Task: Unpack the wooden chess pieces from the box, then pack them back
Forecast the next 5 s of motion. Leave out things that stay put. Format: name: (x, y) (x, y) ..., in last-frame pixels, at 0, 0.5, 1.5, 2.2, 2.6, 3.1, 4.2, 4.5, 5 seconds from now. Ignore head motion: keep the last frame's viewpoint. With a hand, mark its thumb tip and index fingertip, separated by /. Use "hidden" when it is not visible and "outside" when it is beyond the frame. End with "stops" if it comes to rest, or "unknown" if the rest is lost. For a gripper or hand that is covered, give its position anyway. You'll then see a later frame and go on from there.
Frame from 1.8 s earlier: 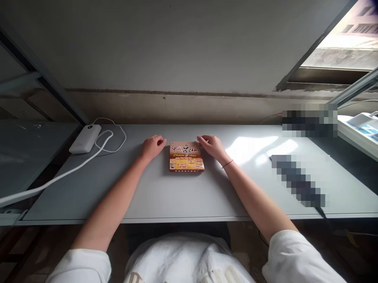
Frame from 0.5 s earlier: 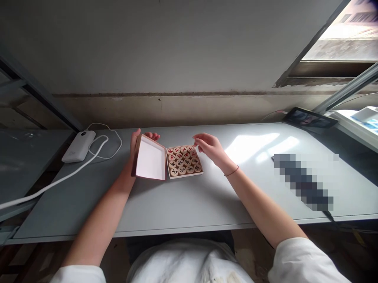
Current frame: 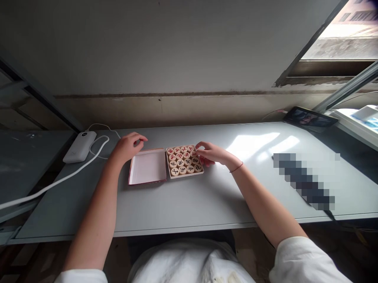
round wooden chess piece: (170, 152) hidden hidden hidden (179, 148) (201, 136) hidden hidden hidden
round wooden chess piece: hidden hidden hidden hidden hidden (174, 143) (200, 137) stops
left hand: (143, 142)/(147, 142) (166, 150)/(166, 153) (166, 147)/(163, 154) (166, 150)/(166, 153) (178, 145)/(177, 144) (176, 146)/(174, 138) (161, 149)/(162, 147) stops
right hand: (195, 154)/(195, 151) (191, 159)/(189, 152) (188, 157)/(187, 148) (190, 157)/(187, 148) (183, 153)/(182, 141) (201, 137)/(200, 136) stops

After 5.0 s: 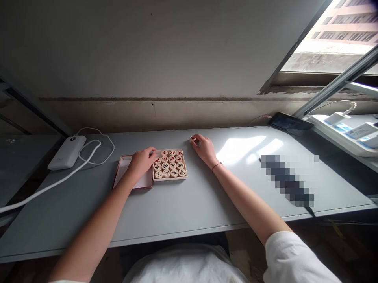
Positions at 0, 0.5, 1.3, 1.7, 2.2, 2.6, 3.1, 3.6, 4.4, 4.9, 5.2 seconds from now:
round wooden chess piece: (165, 153) (165, 153) hidden hidden (172, 144) (198, 138) (196, 139) (196, 139) (196, 139) (196, 139) hidden
round wooden chess piece: hidden hidden hidden hidden (168, 145) (165, 143) (170, 149) (197, 138) stops
left hand: (154, 153)/(157, 152) (153, 153)/(157, 152) (162, 150)/(158, 160) (165, 152)/(163, 156) (168, 144)/(165, 146) (167, 148)/(165, 140) (170, 152)/(170, 146) (169, 152)/(171, 145) (168, 153)/(171, 149) (168, 152)/(168, 158) (169, 152)/(168, 159)
right hand: (194, 142)/(191, 139) (195, 139)/(192, 137) (184, 144)/(183, 143) (180, 145)/(180, 146) (177, 148)/(174, 143) (199, 139)/(198, 140) (172, 150)/(172, 145) (199, 138)/(198, 136) (199, 140)/(196, 137) (178, 143)/(179, 148) (195, 140)/(196, 132)

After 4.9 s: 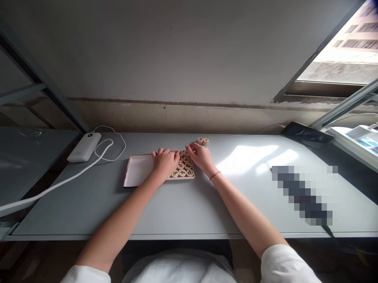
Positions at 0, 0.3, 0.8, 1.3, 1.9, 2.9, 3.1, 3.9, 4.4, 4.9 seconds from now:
round wooden chess piece: hidden hidden hidden hidden (181, 147) (210, 144) (209, 144) hidden hidden hidden
round wooden chess piece: hidden hidden hidden hidden (177, 146) (175, 145) (177, 147) (193, 142) (211, 143) (210, 142)
left hand: (177, 153)/(176, 160) (178, 153)/(176, 160) (178, 153)/(176, 161) (179, 153)/(176, 158) (178, 147)/(177, 147) (179, 149)/(176, 142) (179, 151)/(178, 144) (180, 155)/(181, 146) (178, 154)/(181, 148) (177, 155)/(181, 150)
right hand: (187, 146)/(187, 150) (204, 144)/(205, 136) (204, 144)/(205, 136) (190, 148)/(188, 147) (181, 152)/(178, 145) (211, 145)/(210, 145) (203, 141)/(202, 141) (192, 144)/(192, 139) (214, 143)/(213, 142) (212, 145)/(210, 142)

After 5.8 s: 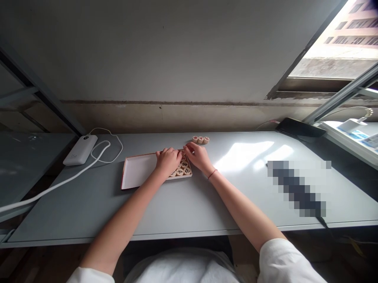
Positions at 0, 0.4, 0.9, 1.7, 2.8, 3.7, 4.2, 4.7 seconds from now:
round wooden chess piece: (180, 150) (179, 150) (181, 146) (212, 143) hidden hidden hidden hidden
round wooden chess piece: hidden hidden (177, 146) (172, 145) (204, 137) (212, 141) stops
left hand: (181, 152)/(179, 159) (181, 150)/(180, 150) (178, 146)/(176, 146) (177, 147)/(175, 143) (173, 152)/(178, 148) (174, 153)/(179, 149) (163, 157)/(162, 165) (164, 159)/(165, 163)
right hand: (185, 147)/(185, 151) (186, 151)/(182, 145) (182, 151)/(178, 144) (213, 143)/(212, 143) (202, 135)/(203, 134) (213, 144)/(211, 140) (182, 153)/(181, 157) (185, 153)/(191, 160)

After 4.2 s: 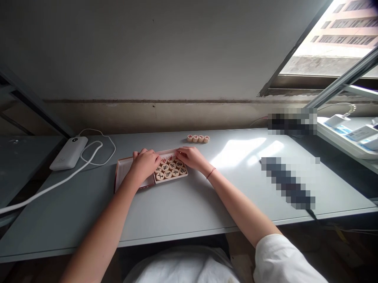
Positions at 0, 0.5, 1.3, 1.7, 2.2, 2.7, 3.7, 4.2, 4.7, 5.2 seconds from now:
round wooden chess piece: hidden hidden (174, 149) (196, 146) hidden hidden hidden hidden hidden hidden
round wooden chess piece: hidden hidden (169, 149) (158, 146) (171, 150) (191, 146) (191, 143) stops
left hand: (158, 157)/(157, 165) (159, 160)/(160, 164) (171, 149)/(172, 147) (163, 148)/(162, 140) (171, 155)/(172, 146) (170, 155)/(172, 147) (169, 155)/(172, 150) (164, 158)/(165, 164) (167, 154)/(167, 157) (169, 148)/(170, 149)
right hand: (177, 153)/(177, 157) (181, 153)/(186, 160) (174, 150)/(172, 148) (198, 144)/(195, 146) (172, 152)/(173, 149) (193, 146)/(193, 146) (193, 147)/(191, 145) (177, 149)/(177, 153) (179, 149)/(178, 153) (174, 150)/(173, 148)

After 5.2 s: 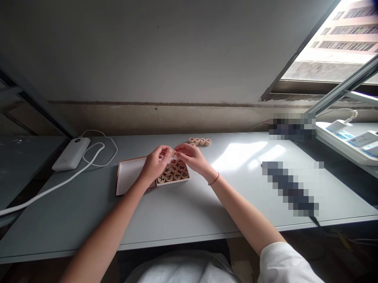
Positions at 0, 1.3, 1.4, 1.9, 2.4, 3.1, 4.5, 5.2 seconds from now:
round wooden chess piece: (175, 152) hidden hidden hidden (199, 149) stops
round wooden chess piece: (171, 153) (201, 145) stops
round wooden chess piece: hidden hidden hidden hidden hidden (186, 148) (205, 150) hidden
round wooden chess piece: hidden hidden hidden hidden hidden (174, 150) (180, 154) (204, 149)
left hand: (171, 150)/(172, 151) (174, 159)/(176, 152) (173, 159)/(176, 152) (173, 159)/(176, 156) (174, 160)/(173, 164) (174, 153)/(173, 150) (178, 157)/(180, 151) (177, 158)/(179, 159)
right hand: (176, 153)/(174, 151) (201, 148)/(201, 145) (201, 150)/(201, 148) (200, 149)/(199, 144) (180, 156)/(182, 164) (187, 149)/(186, 146) (182, 160)/(177, 154) (206, 153)/(206, 150)

